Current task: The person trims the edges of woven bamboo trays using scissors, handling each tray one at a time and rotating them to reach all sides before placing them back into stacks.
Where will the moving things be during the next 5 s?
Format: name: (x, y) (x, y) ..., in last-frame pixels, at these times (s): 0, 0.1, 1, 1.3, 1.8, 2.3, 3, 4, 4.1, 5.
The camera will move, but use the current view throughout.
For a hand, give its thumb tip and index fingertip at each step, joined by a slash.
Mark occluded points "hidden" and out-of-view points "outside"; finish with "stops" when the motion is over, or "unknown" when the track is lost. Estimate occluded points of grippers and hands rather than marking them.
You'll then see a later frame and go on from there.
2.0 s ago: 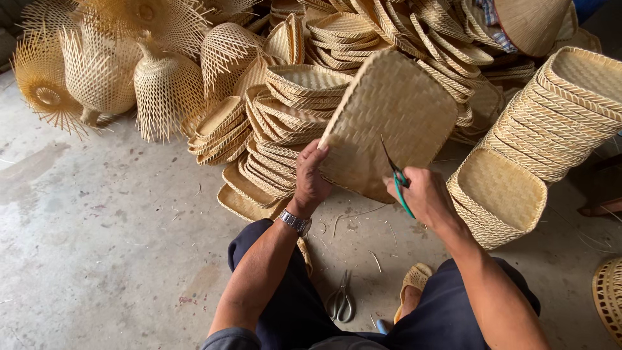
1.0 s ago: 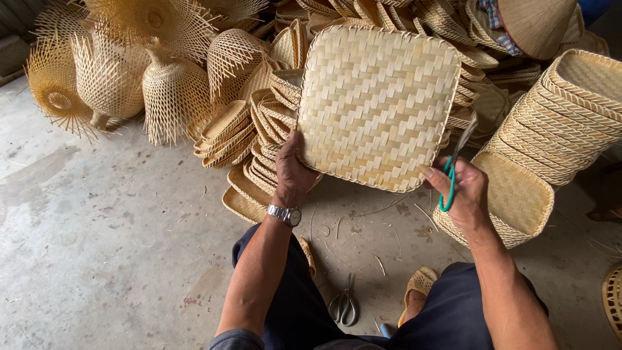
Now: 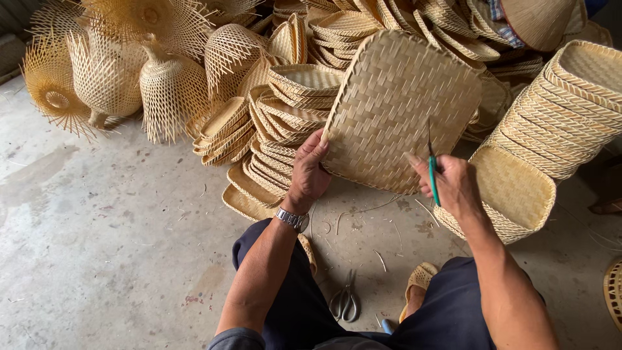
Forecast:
green-handled scissors: (431, 163) (414, 192) (446, 178) (386, 186) (409, 174) (446, 156) (522, 161) (546, 226) (543, 226) (446, 215)
square woven bamboo tray: (401, 112) (400, 111) (377, 107) (377, 106) (371, 100) (377, 104) (436, 123) (514, 174) (511, 174) (514, 165)
square woven bamboo tray: (305, 79) (305, 79) (305, 79) (305, 79) (305, 79) (305, 79) (305, 79) (305, 79) (305, 79) (334, 58)
left hand: (324, 141)/(333, 128) (325, 139)/(334, 126) (310, 131)/(316, 121) (326, 136)/(330, 125) (320, 138)/(324, 123) (353, 165)/(358, 151) (384, 191)/(394, 161) (363, 203)/(365, 181) (364, 204)/(367, 181) (314, 95)/(313, 88)
right hand: (408, 166)/(417, 179) (397, 181)/(405, 190) (424, 169)/(427, 171) (372, 198)/(396, 203) (387, 177)/(398, 189) (431, 154)/(427, 158) (502, 159)/(504, 170) (536, 220)/(544, 228) (531, 221)/(542, 229) (433, 225)/(453, 217)

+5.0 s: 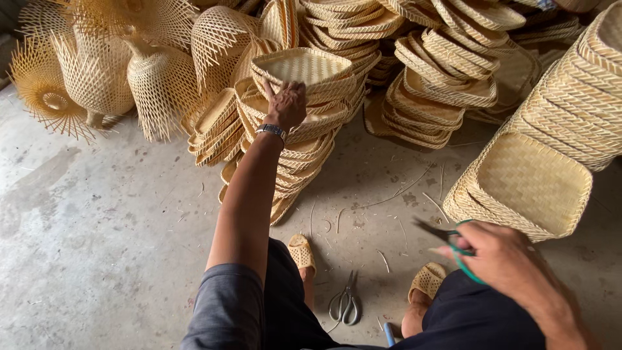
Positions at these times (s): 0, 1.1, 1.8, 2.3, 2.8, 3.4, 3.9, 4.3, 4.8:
green-handled scissors: (452, 241) (425, 185) (434, 188) (464, 156) (515, 155) (511, 156) (507, 160) (525, 164) (533, 165)
square woven bamboo tray: (302, 68) (308, 109) (294, 82) (362, 98) (406, 104) (399, 132) (397, 144) (403, 140) (409, 140)
left hand: (305, 95)/(304, 86) (271, 130)/(250, 112) (225, 98)/(225, 93) (281, 109)/(278, 94) (306, 114)/(316, 102) (327, 122)/(306, 93) (311, 116)/(307, 118) (286, 108)/(275, 120) (365, 183)/(366, 141)
right hand: (436, 252)/(460, 243) (405, 189)/(420, 192) (411, 178)/(418, 180) (446, 157)/(439, 154) (489, 150)/(487, 152) (483, 157)/(485, 163) (479, 161)/(479, 163) (496, 161)/(495, 164) (503, 164)/(503, 163)

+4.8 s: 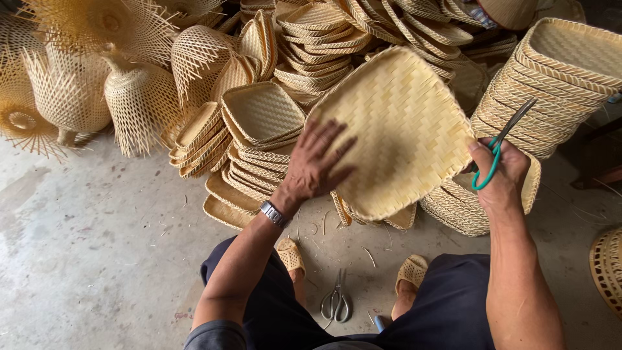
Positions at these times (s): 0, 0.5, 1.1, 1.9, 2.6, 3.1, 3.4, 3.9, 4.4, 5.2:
green-handled scissors: (498, 144) (468, 163) (441, 172) (437, 172) (432, 172) (426, 172) (424, 185) (472, 150) (500, 145) (528, 144)
square woven bamboo tray: (391, 133) (360, 137) (359, 149) (354, 156) (350, 154) (345, 155) (343, 144) (365, 149) (395, 121) (406, 104)
left hand: (357, 169)/(356, 131) (308, 121)/(301, 120) (319, 134)/(319, 116) (315, 135)/(313, 119) (307, 134)/(304, 117) (304, 134)/(301, 119) (297, 126)/(293, 119) (305, 125)/(304, 128) (380, 198)/(376, 167) (350, 151)/(353, 138)
right hand: (474, 145)/(473, 145) (446, 170)/(451, 164) (433, 173)/(428, 187) (437, 177)/(427, 187) (430, 178)/(420, 186) (423, 177)/(418, 187) (418, 187)/(414, 187) (451, 153)/(456, 167) (479, 143)/(476, 135) (506, 132)/(499, 140)

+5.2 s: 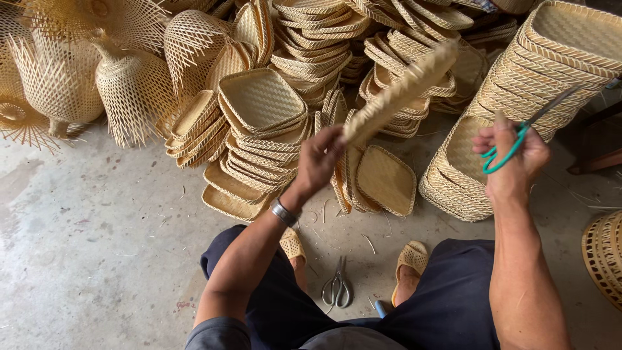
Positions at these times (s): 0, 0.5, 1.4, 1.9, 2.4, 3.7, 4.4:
green-handled scissors: (523, 130) (509, 131) (500, 146) (554, 193) (544, 195) (569, 207) (584, 188)
square woven bamboo tray: (400, 92) (393, 114) (415, 108) (514, 137) (501, 146) (500, 159) (500, 159)
striped woven bamboo tray: (386, 180) (386, 180) (386, 180) (386, 180) (386, 180) (386, 180) (448, 79)
left hand: (344, 141)/(348, 127) (297, 113)/(308, 113) (374, 184)/(391, 172) (355, 209)/(357, 193) (380, 187)/(371, 185) (361, 186)/(353, 178) (367, 160)/(364, 159)
right hand: (501, 118)/(493, 127) (487, 129)/(486, 130) (480, 148)/(483, 153) (540, 181)/(541, 187) (528, 186)/(531, 195) (558, 191)/(551, 201) (571, 169)/(565, 180)

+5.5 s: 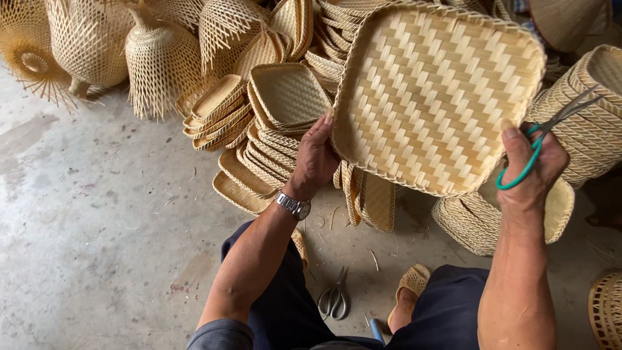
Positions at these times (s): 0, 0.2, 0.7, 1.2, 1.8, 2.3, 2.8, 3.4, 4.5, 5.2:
green-handled scissors: (542, 134) (553, 136) (583, 137) (550, 139) (561, 140) (522, 145) (415, 193) (431, 158) (421, 156) (422, 155)
striped woven bamboo tray: (437, 97) (448, 96) (465, 100) (440, 114) (410, 107) (412, 104) (405, 104) (402, 99) (397, 94) (396, 93)
left hand: (328, 120)/(343, 107) (335, 120)/(348, 105) (352, 121)/(356, 100) (420, 207)/(447, 166) (354, 117)/(359, 109) (335, 112)/(340, 104) (337, 114)/(341, 95) (332, 116)/(336, 98) stops
right hand: (510, 130)/(507, 148) (521, 134)/(517, 144) (549, 134)/(545, 127) (521, 132)/(521, 140) (533, 129)/(529, 141) (491, 146)/(495, 150) (404, 188)/(421, 195) (421, 167)/(427, 179) (407, 162)/(412, 172) (409, 160)/(410, 169)

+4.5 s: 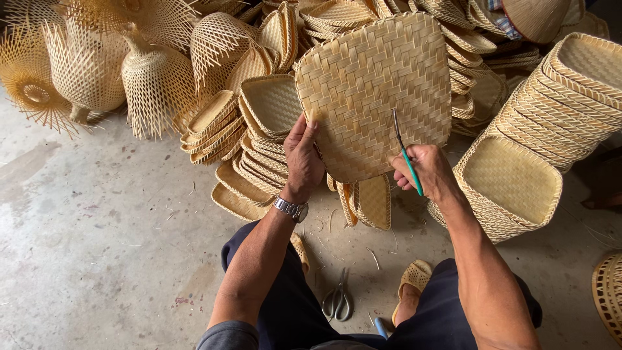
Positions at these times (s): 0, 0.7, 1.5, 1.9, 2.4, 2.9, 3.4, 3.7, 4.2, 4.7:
green-handled scissors: (403, 153) (403, 152) (367, 176) (442, 158) (389, 192) (410, 155) (409, 153) (426, 144) (461, 137) (515, 158)
striped woven bamboo tray: (373, 96) (372, 96) (385, 110) (340, 83) (334, 80) (370, 95) (370, 95) (372, 99) (372, 93) (448, 112)
left hand: (313, 123)/(317, 107) (311, 124)/(314, 107) (317, 125)/(327, 112) (269, 118)/(282, 109) (267, 114)/(279, 103) (295, 117)/(308, 104) (295, 117)/(306, 104) (302, 124)/(310, 108) (371, 173)/(385, 156) (353, 157)/(345, 125)
right hand: (390, 160)/(397, 169) (391, 157)/(394, 167) (375, 177)/(381, 180) (422, 149)/(432, 161) (381, 201)/(404, 198) (393, 162)/(411, 173) (392, 161)/(408, 175) (407, 152)/(414, 156) (438, 138)/(440, 146) (508, 151)/(516, 165)

